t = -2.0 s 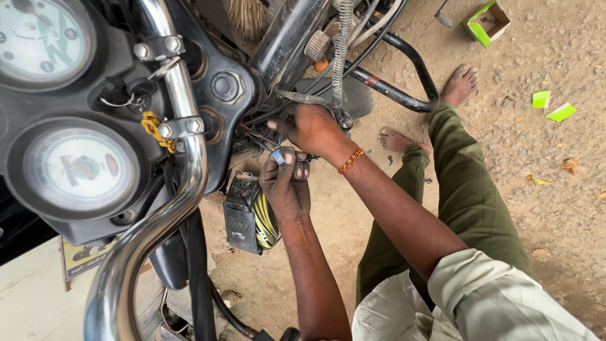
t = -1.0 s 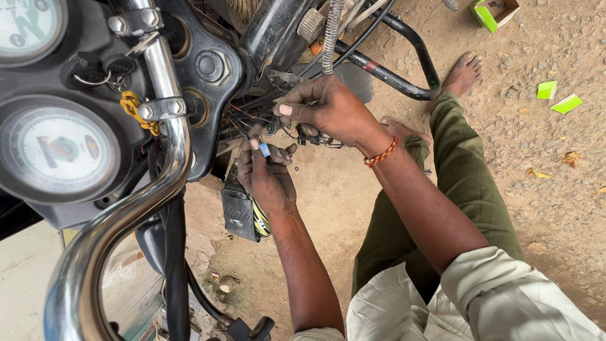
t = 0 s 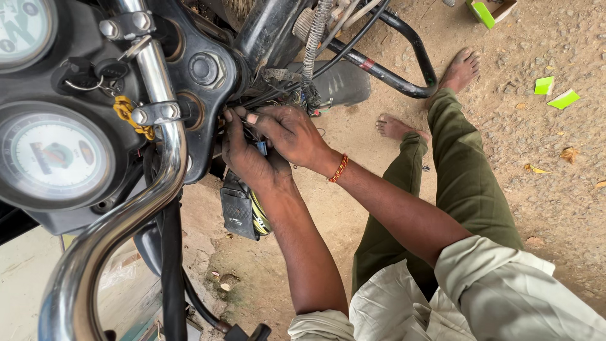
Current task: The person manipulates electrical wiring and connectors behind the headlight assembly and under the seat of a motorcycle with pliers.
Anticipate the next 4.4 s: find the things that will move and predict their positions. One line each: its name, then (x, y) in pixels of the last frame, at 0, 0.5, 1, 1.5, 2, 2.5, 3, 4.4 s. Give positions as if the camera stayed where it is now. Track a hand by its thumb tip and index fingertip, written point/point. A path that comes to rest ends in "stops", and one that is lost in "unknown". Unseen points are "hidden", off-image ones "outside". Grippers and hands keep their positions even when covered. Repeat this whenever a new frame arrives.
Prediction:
small blue connector with wires: (261, 147) (256, 143) (249, 140) (255, 141) (255, 134) hidden hidden hidden
left hand: (227, 113)/(240, 107) (220, 122)/(235, 112) (235, 139)/(254, 147) (230, 145)/(250, 157) (253, 142)/(256, 132) (233, 149)/(245, 146) (240, 149)/(252, 144) (239, 147)/(251, 145)
right hand: (252, 121)/(257, 133) (313, 105)/(315, 138) (212, 109)/(219, 125) (225, 102)/(226, 111) (272, 147)/(253, 138) (255, 136)/(237, 133) (247, 140)/(243, 135) (245, 128)/(244, 130)

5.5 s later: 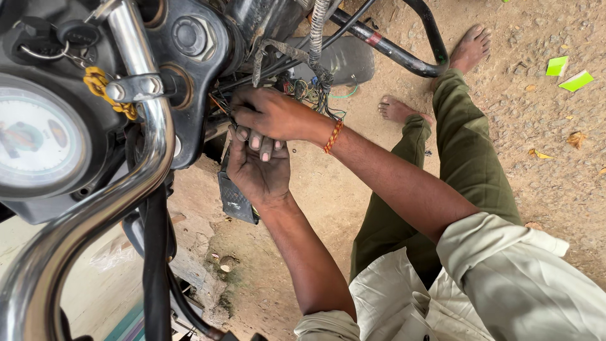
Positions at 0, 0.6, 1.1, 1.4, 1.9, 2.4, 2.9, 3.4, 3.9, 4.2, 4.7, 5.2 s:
taped wiring harness with coloured wires: (312, 92) (312, 92) (312, 92) (312, 92) (312, 92) (312, 92) (312, 92) (312, 92) (312, 91) (339, 85) stops
small blue connector with wires: hidden hidden hidden hidden (241, 98) (265, 85) (267, 86) (270, 87) stops
left hand: (230, 133)/(243, 139) (253, 136)/(251, 127) (249, 129)/(255, 110) (263, 129)/(257, 118) (265, 126)/(263, 114) (262, 135)/(266, 127) (264, 135)/(282, 144) (271, 137)/(272, 129) (257, 128)/(267, 127) (268, 132)/(268, 125) (222, 126)/(239, 109) (233, 89)/(230, 81)
right hand: (232, 109)/(236, 112) (226, 141)/(248, 132) (257, 104)/(259, 93) (230, 142)/(247, 122) (239, 109)/(241, 91) (271, 98)/(266, 83) (242, 127)/(239, 91) (246, 111)/(251, 103) (331, 119)/(335, 114) (302, 111)/(290, 98) (272, 113)/(278, 117) (276, 120)/(286, 128)

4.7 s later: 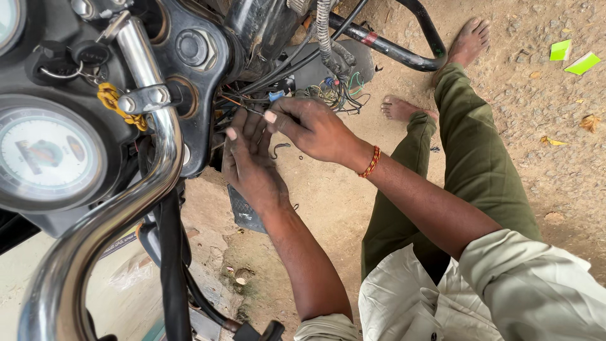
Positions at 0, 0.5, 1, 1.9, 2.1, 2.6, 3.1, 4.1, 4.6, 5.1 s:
taped wiring harness with coloured wires: (336, 90) (336, 90) (367, 133) (372, 139) (344, 100) (337, 97) (320, 118) (384, 189) (328, 115) (324, 93)
left hand: (230, 133)/(246, 118) (240, 99)/(237, 91) (226, 81)/(227, 80) (369, 96)/(362, 94) (356, 93)/(348, 91) (342, 78)/(345, 84) (339, 113)/(332, 123) (389, 175)/(383, 183) (363, 86)/(318, 108) (337, 83)/(314, 97)
right hand: (276, 120)/(282, 124) (280, 127)/(290, 134) (366, 167)/(378, 176) (474, 211)/(473, 198) (568, 191)/(576, 181) outside outside outside outside outside

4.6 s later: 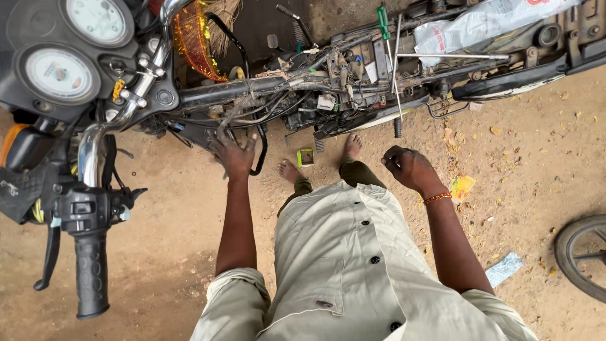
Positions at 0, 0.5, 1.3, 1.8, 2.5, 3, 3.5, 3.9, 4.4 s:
taped wiring harness with coloured wires: (225, 137) (230, 126) (216, 124) (228, 129) hidden hidden hidden (234, 129) (234, 129)
green-handled pliers: hidden hidden hidden (290, 50) (290, 50) (282, 32) outside (316, 66) (283, 150)
left hand: (259, 141)/(221, 128) (243, 127)/(219, 122) (228, 116)/(218, 134) (247, 132)/(231, 122) (256, 77)/(250, 73) (245, 65)/(243, 65) (235, 40)/(225, 41) (280, 102)/(279, 116) (274, 154)/(278, 170)
right hand: (382, 163)/(387, 162) (368, 195)/(373, 195) (447, 132)/(459, 114) (376, 72)/(384, 54) unknown

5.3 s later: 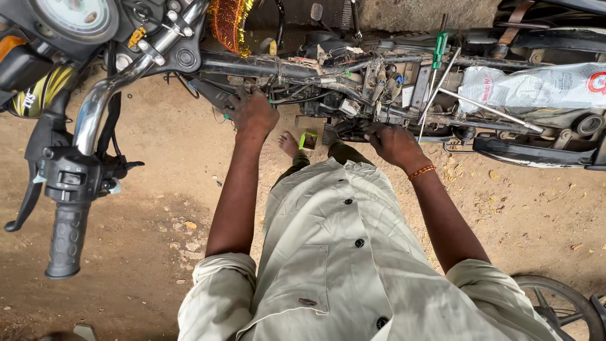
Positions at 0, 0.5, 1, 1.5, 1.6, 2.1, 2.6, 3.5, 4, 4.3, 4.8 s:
taped wiring harness with coloured wires: (244, 93) (238, 116) (254, 113) (234, 111) (235, 111) (238, 125) (240, 145) (257, 138) (267, 138) (306, 99) (361, 83)
green-handled pliers: (230, 114) (255, 93) (277, 80) (279, 117) (277, 114) (279, 116) (295, 136) (280, 116) (280, 131) (331, 99) (434, 114)
left hand: (270, 113)/(253, 90) (240, 105)/(243, 96) (270, 98)/(263, 95) (279, 131)/(269, 107) (276, 128)/(265, 101) (283, 136)/(273, 108) (293, 155)/(295, 133) (269, 140)/(258, 133) (272, 151)/(266, 135) (316, 110)/(316, 105) (365, 91)/(355, 93)
right hand: (367, 136)/(369, 129) (374, 143)/(375, 137) (371, 151)/(372, 149) (371, 150)/(374, 149) (367, 148)/(371, 147) (353, 136)/(357, 132) (326, 98)/(317, 104) (307, 104)/(305, 113) (359, 68)/(355, 64) (341, 95)/(343, 85) (432, 132)/(424, 138)

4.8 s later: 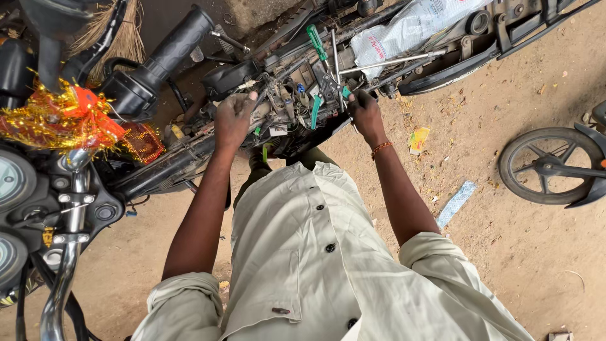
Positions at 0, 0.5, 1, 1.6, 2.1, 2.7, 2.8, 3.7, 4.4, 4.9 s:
taped wiring harness with coloured wires: (248, 93) (250, 97) (266, 109) hidden hidden hidden hidden hidden hidden hidden
green-handled pliers: (328, 95) (332, 70) (328, 63) (341, 54) stops
small white connector with wires: (248, 84) (248, 84) (257, 93) (269, 94) (270, 95) (266, 100) (265, 98) (256, 91) hidden hidden
left hand: (256, 100)/(251, 103) (241, 95)/(238, 92) (255, 100)/(253, 97) (270, 97)/(266, 90) (267, 97)/(264, 93) (261, 94)/(260, 99) (259, 94)/(259, 100) (249, 99)/(234, 97) (295, 87)/(290, 82) (306, 94)/(302, 92)
right hand: (348, 95)/(345, 102) (346, 78)/(348, 73) (331, 75)/(328, 68) (278, 90)/(269, 81) (280, 89)/(270, 84) (277, 96)/(270, 88) (276, 96)/(269, 88) (299, 78)/(292, 71) (327, 94)/(319, 79) (315, 90)/(310, 80)

